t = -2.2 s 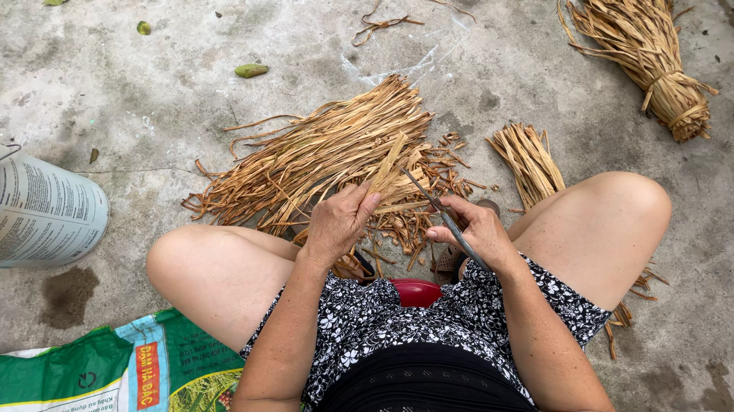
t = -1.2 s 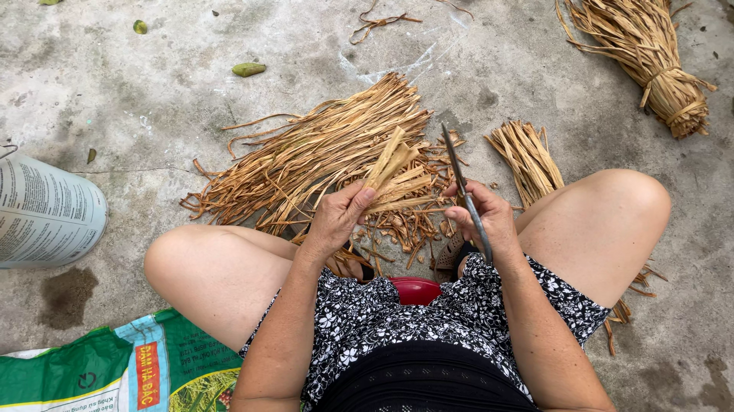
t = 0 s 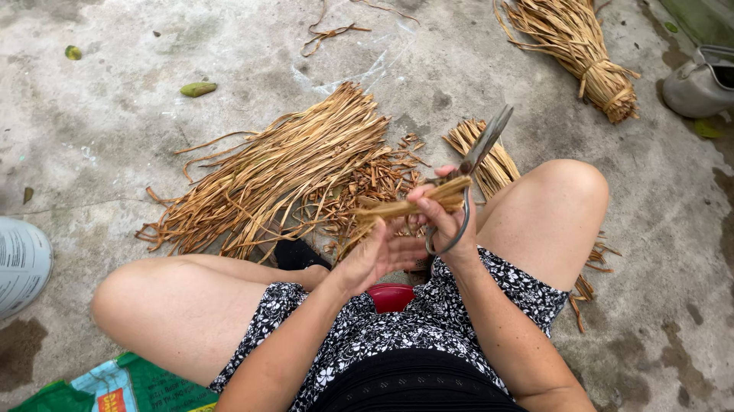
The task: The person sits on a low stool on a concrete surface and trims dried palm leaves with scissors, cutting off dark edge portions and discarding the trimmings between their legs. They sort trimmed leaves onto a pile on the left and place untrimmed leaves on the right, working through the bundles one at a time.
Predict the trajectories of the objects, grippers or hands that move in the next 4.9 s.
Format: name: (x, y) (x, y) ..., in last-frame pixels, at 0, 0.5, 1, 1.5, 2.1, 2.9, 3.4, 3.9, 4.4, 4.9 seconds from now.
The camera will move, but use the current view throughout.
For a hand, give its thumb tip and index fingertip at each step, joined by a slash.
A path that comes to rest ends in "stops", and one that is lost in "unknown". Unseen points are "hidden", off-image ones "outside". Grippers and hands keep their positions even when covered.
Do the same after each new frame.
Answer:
metal scissors: (466, 172) (416, 209) (408, 215) (451, 193) (396, 218) (418, 209) (398, 229) (410, 218) (384, 221) (423, 217)
handful of dried palm leaves: (401, 208) (294, 209) (289, 207) (262, 206) (324, 212) (321, 232) (316, 232) (312, 236) (314, 236) (320, 231)
left hand: (376, 221)/(412, 227) (228, 167)/(243, 162) (201, 168)/(220, 153) (263, 175)/(288, 176) (339, 200)/(356, 210) (326, 214)/(352, 239) (304, 206)/(340, 236) (302, 209)/(335, 241) (306, 215)/(338, 247) (337, 211)/(358, 231)
right hand: (422, 198)/(437, 173) (396, 247)/(394, 217) (396, 248)/(395, 226) (436, 196)/(438, 178) (395, 247)/(392, 212) (408, 239)/(402, 214) (384, 254)/(383, 225) (405, 233)/(395, 223) (401, 223)/(365, 230) (417, 234)/(401, 216)

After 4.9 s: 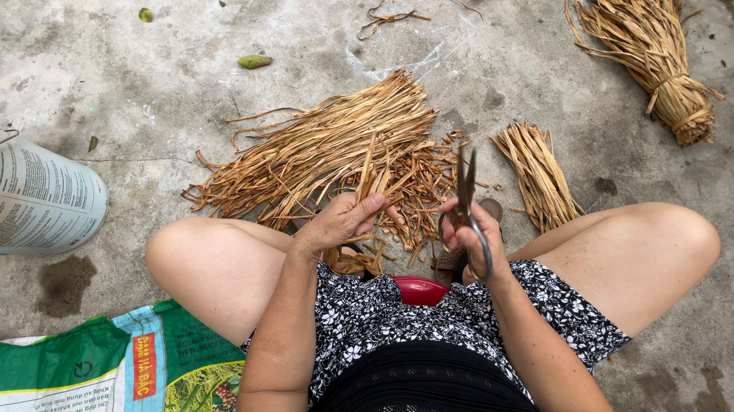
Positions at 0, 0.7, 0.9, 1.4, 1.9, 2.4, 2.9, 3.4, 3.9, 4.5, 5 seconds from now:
metal scissors: (466, 214) (443, 231) (440, 234) (451, 219) (441, 226) (441, 220) (445, 198) (486, 184) (727, 195) (622, 211) (587, 239)
handful of dried palm leaves: (360, 213) (362, 224) (365, 226) (365, 225) (370, 238) (373, 237) (387, 196) (463, 197) (628, 205) (569, 177) (556, 207)
left hand: (380, 196)/(396, 219) (385, 204)/(378, 224) (390, 209)/(375, 229) (388, 204)/(378, 222) (407, 222)/(396, 234) (403, 218)/(389, 233) (409, 177)/(417, 193) (457, 240)/(454, 181) (481, 217)/(481, 201) (504, 133)/(528, 87) (407, 174)/(412, 155)
right hand: (457, 230)/(442, 210) (431, 255)/(442, 223) (429, 258)/(439, 226) (437, 241)/(440, 212) (427, 249)/(432, 220) (431, 243)/(433, 224) (416, 237)/(426, 201) (449, 206)/(459, 182) (691, 187)/(723, 170) (633, 184)/(641, 186) (583, 218)/(579, 220)

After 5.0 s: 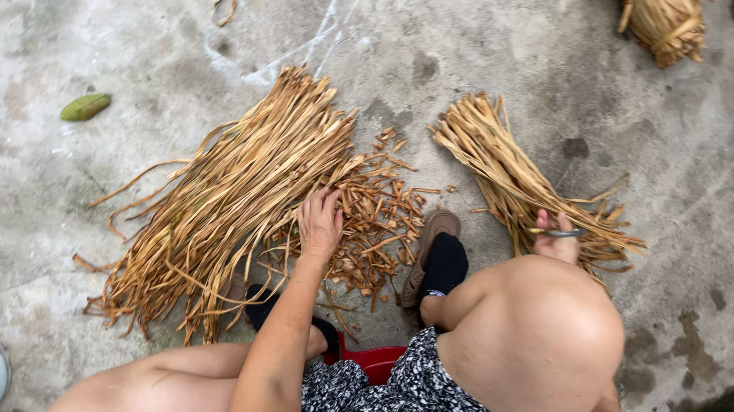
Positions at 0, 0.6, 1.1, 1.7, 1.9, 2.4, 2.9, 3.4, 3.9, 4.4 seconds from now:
metal scissors: (559, 232) (612, 302) (659, 364) outside (700, 325) (419, 276) (432, 290) (458, 324) (469, 333) (414, 323)
handful of dried palm leaves: hidden hidden (245, 181) (155, 193) (165, 218) (379, 295) (354, 341) (363, 360) (352, 345) (278, 334)
left hand: (340, 208)/(338, 185) (268, 196)/(248, 173) (254, 186)/(242, 177) (166, 172)/(153, 177) (177, 216)/(178, 206) (379, 344)/(367, 316) (368, 352)/(375, 307) (377, 364)/(382, 323) (367, 359)/(378, 328) (289, 327)/(300, 306)
right hand: (552, 208)/(548, 209) (579, 328)/(583, 332) (611, 337)/(619, 341) (720, 307)/outside (654, 347)/(667, 297) (386, 301)/(378, 280) (385, 336)/(402, 271) (416, 340)/(433, 308) (422, 349)/(446, 313) (396, 350)/(393, 299)

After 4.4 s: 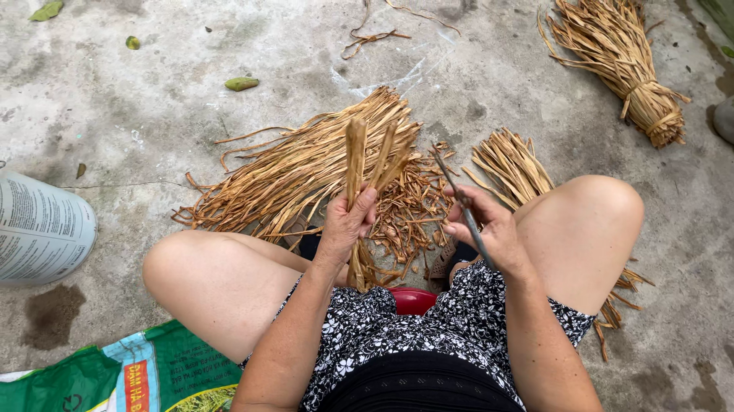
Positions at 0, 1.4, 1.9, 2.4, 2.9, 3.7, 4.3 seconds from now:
metal scissors: (463, 208) (448, 207) (449, 207) (448, 213) (450, 212) (455, 209) (455, 223)
handful of dried palm leaves: (359, 204) (356, 203) (354, 203) (368, 211) (371, 214) (373, 217) (374, 234)
left hand: (372, 193)/(378, 190) (374, 205)/(376, 205) (370, 200)/(372, 208) (383, 214)/(373, 234) (384, 217)/(375, 236) (375, 210)/(374, 236) (386, 224)/(372, 252)
right hand: (446, 229)/(450, 191) (434, 234)/(439, 204) (436, 234)/(441, 205) (434, 237)/(440, 200) (436, 235)/(443, 210) (439, 234)/(448, 192) (437, 247)/(444, 204)

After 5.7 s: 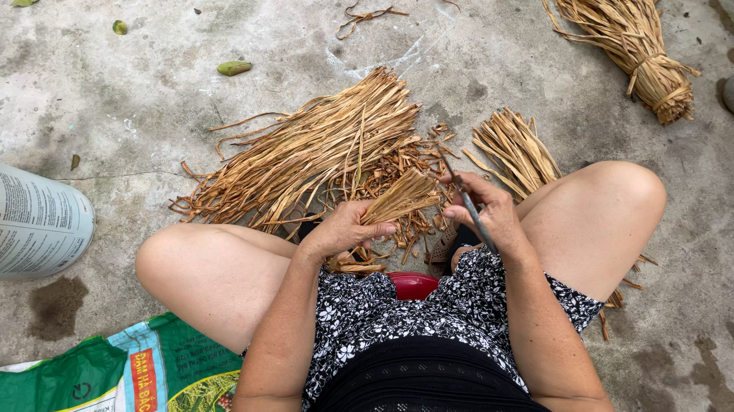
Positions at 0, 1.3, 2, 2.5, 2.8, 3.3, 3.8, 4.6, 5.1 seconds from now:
metal scissors: (464, 197) (455, 195) (395, 264) (453, 188) (424, 211) (411, 212) (437, 202) (433, 195) (449, 191)
handful of dried palm leaves: (369, 217) (466, 214) (372, 239) (338, 232) (351, 241) (354, 248) (353, 247) (348, 248) (338, 249)
left hand: (395, 228)/(395, 223) (387, 176)/(419, 188) (316, 139)/(330, 125) (324, 152)/(344, 142) (353, 162)/(365, 154) (366, 180)/(368, 175) (366, 173)/(376, 160) (376, 182)/(370, 207) (370, 185)/(376, 180)
right hand: (439, 216)/(444, 183) (427, 206)/(431, 192) (394, 280)/(378, 257) (441, 211)/(448, 173) (417, 239)/(420, 192) (406, 241)/(409, 196) (424, 223)/(427, 184) (427, 214)/(421, 200) (435, 211)/(433, 189)

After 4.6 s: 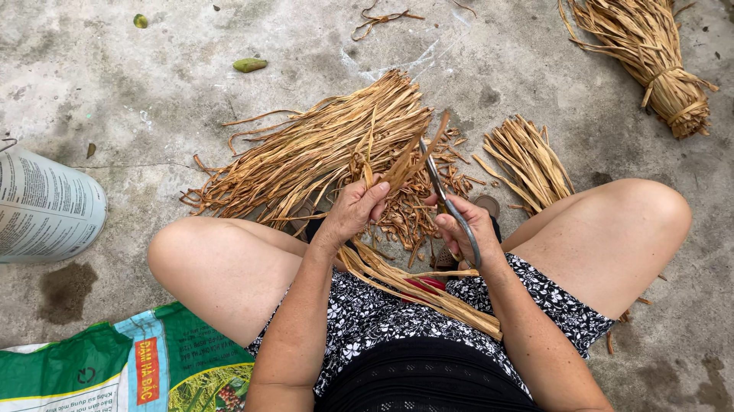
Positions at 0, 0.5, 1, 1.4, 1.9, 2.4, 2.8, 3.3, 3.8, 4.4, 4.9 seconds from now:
metal scissors: (443, 199) (458, 195) (445, 210) (467, 191) (392, 236) (405, 217) (420, 215) (394, 232) (411, 211) (393, 231) (418, 203)
handful of dried palm leaves: (356, 247) (346, 248) (344, 250) (340, 243) (340, 251) (333, 246) (306, 236) (324, 245) (348, 253) stops
left hand: (386, 183)/(379, 207) (380, 186)/(386, 182) (382, 191)/(388, 178) (342, 173)/(370, 182) (321, 183)/(358, 200) (279, 184)/(313, 193) (225, 189)/(246, 189) (266, 184)/(302, 197) (335, 197)/(369, 221) (313, 193)/(351, 213) (330, 184)/(368, 204)
right hand: (435, 217)/(430, 203) (444, 215)/(443, 193) (430, 226)/(431, 205) (458, 200)/(446, 195) (383, 247)/(373, 239) (385, 229)/(405, 208) (398, 227)/(421, 214) (407, 248)/(376, 237) (412, 223)/(394, 215) (414, 237)/(375, 240) (420, 206)/(401, 205)

